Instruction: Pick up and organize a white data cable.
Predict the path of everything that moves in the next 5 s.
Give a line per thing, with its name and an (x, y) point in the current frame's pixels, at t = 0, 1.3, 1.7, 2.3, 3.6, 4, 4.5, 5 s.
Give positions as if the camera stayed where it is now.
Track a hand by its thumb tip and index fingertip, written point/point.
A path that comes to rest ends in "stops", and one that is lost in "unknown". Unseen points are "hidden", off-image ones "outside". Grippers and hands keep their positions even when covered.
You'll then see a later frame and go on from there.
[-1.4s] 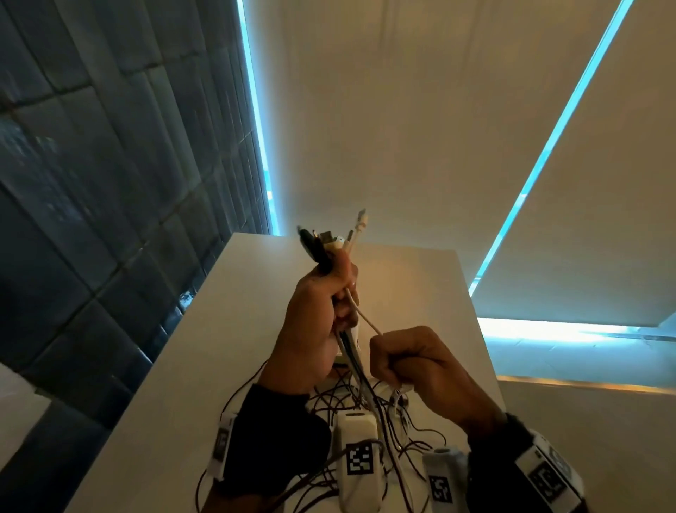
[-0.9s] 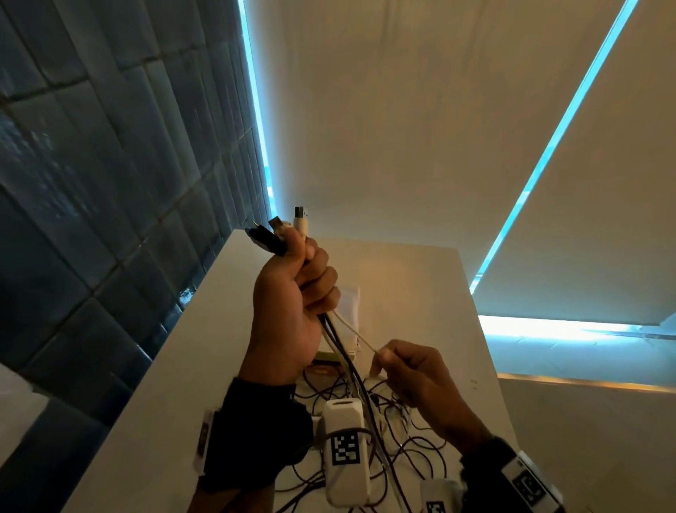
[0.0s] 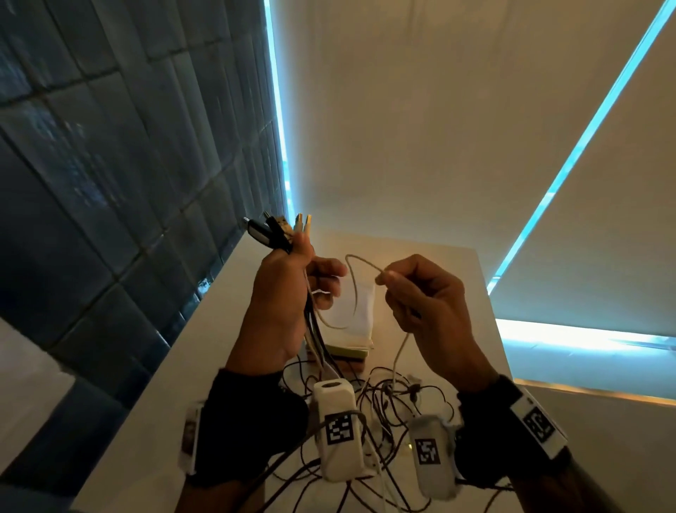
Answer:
bundle of black and white cables: (312, 317) (311, 310) (302, 293) (287, 316) (299, 310) (305, 315) (306, 295) (301, 311)
white data cable: (363, 260) (359, 248) (329, 268) (309, 278) (319, 277) (345, 309) (328, 267) (323, 272)
left hand: (304, 233)/(321, 251) (299, 231)/(308, 255) (276, 220)/(294, 238) (264, 222)/(273, 250) (278, 224)/(291, 249) (293, 247)/(305, 266) (286, 229)/(298, 246) (285, 226)/(291, 250)
right hand: (390, 274)/(381, 283) (389, 268)/(383, 274) (346, 320)/(343, 332) (364, 353)/(363, 368) (357, 351)/(358, 363) (379, 315)/(374, 322) (343, 324)/(339, 335) (361, 345)/(358, 360)

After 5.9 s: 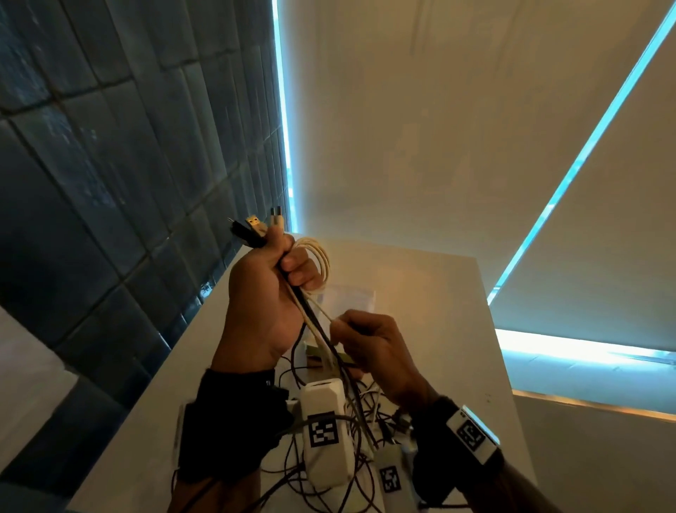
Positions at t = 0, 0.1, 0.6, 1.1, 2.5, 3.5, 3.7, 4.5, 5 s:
bundle of black and white cables: (303, 306) (301, 308) (302, 315) (319, 314) (312, 304) (295, 320) (309, 320) (304, 315) (314, 337)
white data cable: (322, 264) (323, 267) (328, 276) (327, 265) (331, 273) (314, 286) (324, 284) (329, 281) (327, 292)
left hand: (279, 227)/(288, 250) (277, 228)/(286, 253) (287, 230)/(295, 258) (305, 237)/(328, 250) (295, 235)/(310, 251) (287, 247)/(290, 268) (300, 250)/(319, 267) (295, 239)/(297, 264) (311, 260)/(329, 282)
right hand: (335, 323)/(335, 345) (343, 337)/(345, 359) (369, 361)/(366, 378) (345, 276)/(340, 290) (329, 305)/(325, 318) (371, 288)/(363, 297) (338, 277)/(333, 290) (361, 358)/(359, 369) (355, 283)/(347, 295)

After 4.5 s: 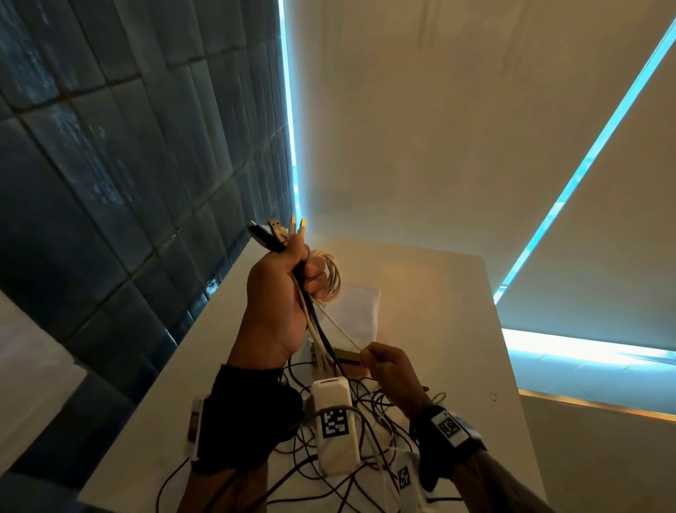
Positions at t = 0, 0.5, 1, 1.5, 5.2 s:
bundle of black and white cables: (309, 312) (319, 335) (320, 315) (310, 321) (328, 327)
white data cable: (334, 278) (332, 289) (344, 280) (333, 288) (350, 282)
left hand: (300, 236)/(302, 261) (316, 258)/(334, 279) (309, 245)/(314, 266) (310, 251)/(313, 268) (314, 239)/(328, 262)
right hand: (366, 356)/(364, 367) (360, 280)/(353, 293) (356, 324)/(357, 346) (369, 338)/(366, 354) (376, 328)/(376, 336)

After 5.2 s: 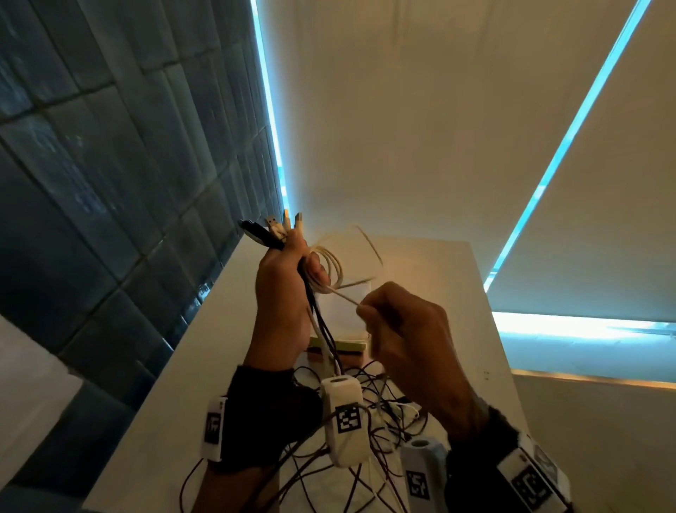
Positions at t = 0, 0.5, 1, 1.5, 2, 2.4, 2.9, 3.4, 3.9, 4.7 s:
bundle of black and white cables: (315, 315) (309, 311) (303, 307) (296, 302) (382, 297) (349, 317) (320, 325) (302, 324) (330, 332) (346, 337)
white data cable: (333, 270) (350, 268) (367, 267) (384, 265) (377, 304) (363, 328) (349, 353) (330, 351) hidden hidden
thin white data cable: hidden hidden hidden hidden hidden hidden hidden hidden (380, 320) (358, 285)

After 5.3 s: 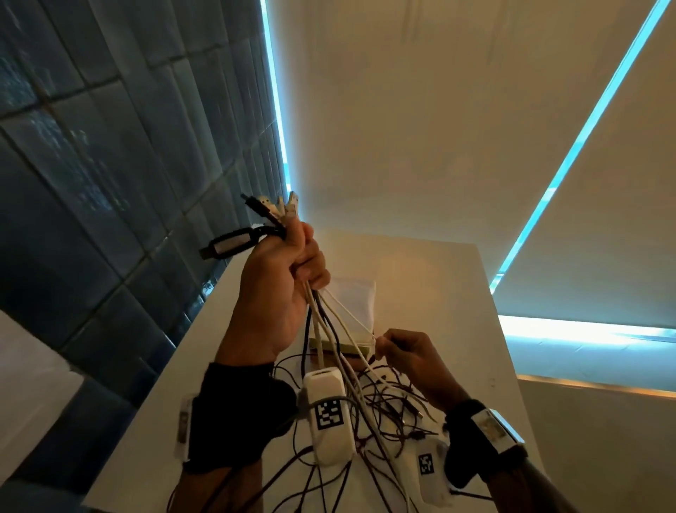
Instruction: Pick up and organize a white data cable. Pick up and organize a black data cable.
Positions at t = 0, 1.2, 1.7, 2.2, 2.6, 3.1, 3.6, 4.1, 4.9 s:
bundle of black and white cables: (316, 309) (315, 310) (342, 310) (305, 324) (294, 329) (313, 325) (321, 334) (303, 311) (295, 323)
thin white data cable: (350, 314) (343, 328) hidden hidden hidden hidden hidden hidden hidden
black data cable: hidden hidden hidden (400, 400) (391, 396) (359, 317) (344, 293) (338, 310) (340, 250)
left hand: (294, 217)/(308, 238) (293, 203)/(303, 231) (297, 202)/(307, 226) (273, 217)/(282, 238) (276, 228)/(282, 250) (319, 238)/(326, 254) (345, 247)/(351, 266) (278, 217)/(288, 252) (284, 232)/(302, 253)
right hand: (378, 339)/(377, 357) (441, 383)/(427, 395) (430, 363)/(432, 416) (446, 371)/(441, 381) (407, 396)/(411, 395) (398, 269)/(387, 275) (348, 270)/(344, 282) (361, 315)/(361, 337) (371, 271)/(364, 282)

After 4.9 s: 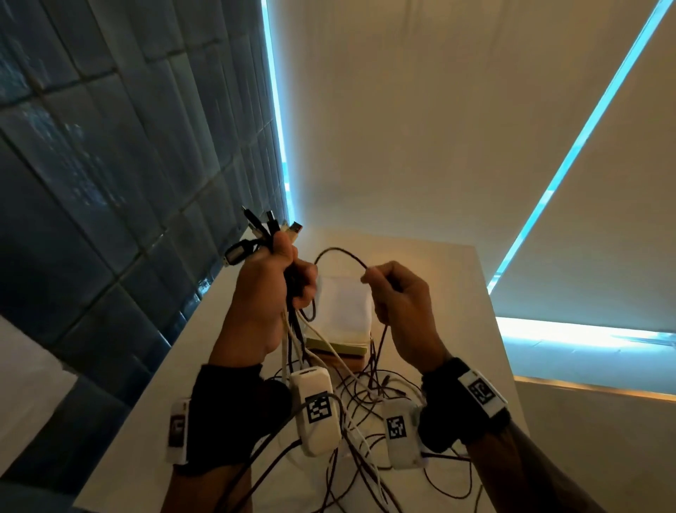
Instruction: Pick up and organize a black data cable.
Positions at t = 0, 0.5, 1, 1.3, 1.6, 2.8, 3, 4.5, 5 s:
bundle of black and white cables: (294, 323) (303, 306) (283, 308) (285, 308) (285, 287) (285, 312) (301, 309) hidden hidden
black data cable: (340, 250) (335, 298) (331, 313) (318, 234) (311, 281) (332, 222) (328, 259) hidden hidden
left hand: (283, 231)/(302, 252) (261, 206)/(284, 233) (255, 204)/(271, 235) (265, 225)/(290, 230) (244, 212)/(273, 230) (264, 222)/(291, 242) (278, 217)/(307, 237) unknown
right hand: (371, 271)/(364, 282) (361, 318)/(358, 335) (371, 337)/(366, 349) (351, 264)/(346, 273) (336, 291)/(333, 315) (365, 256)/(355, 271) (344, 279)/(339, 300) unknown

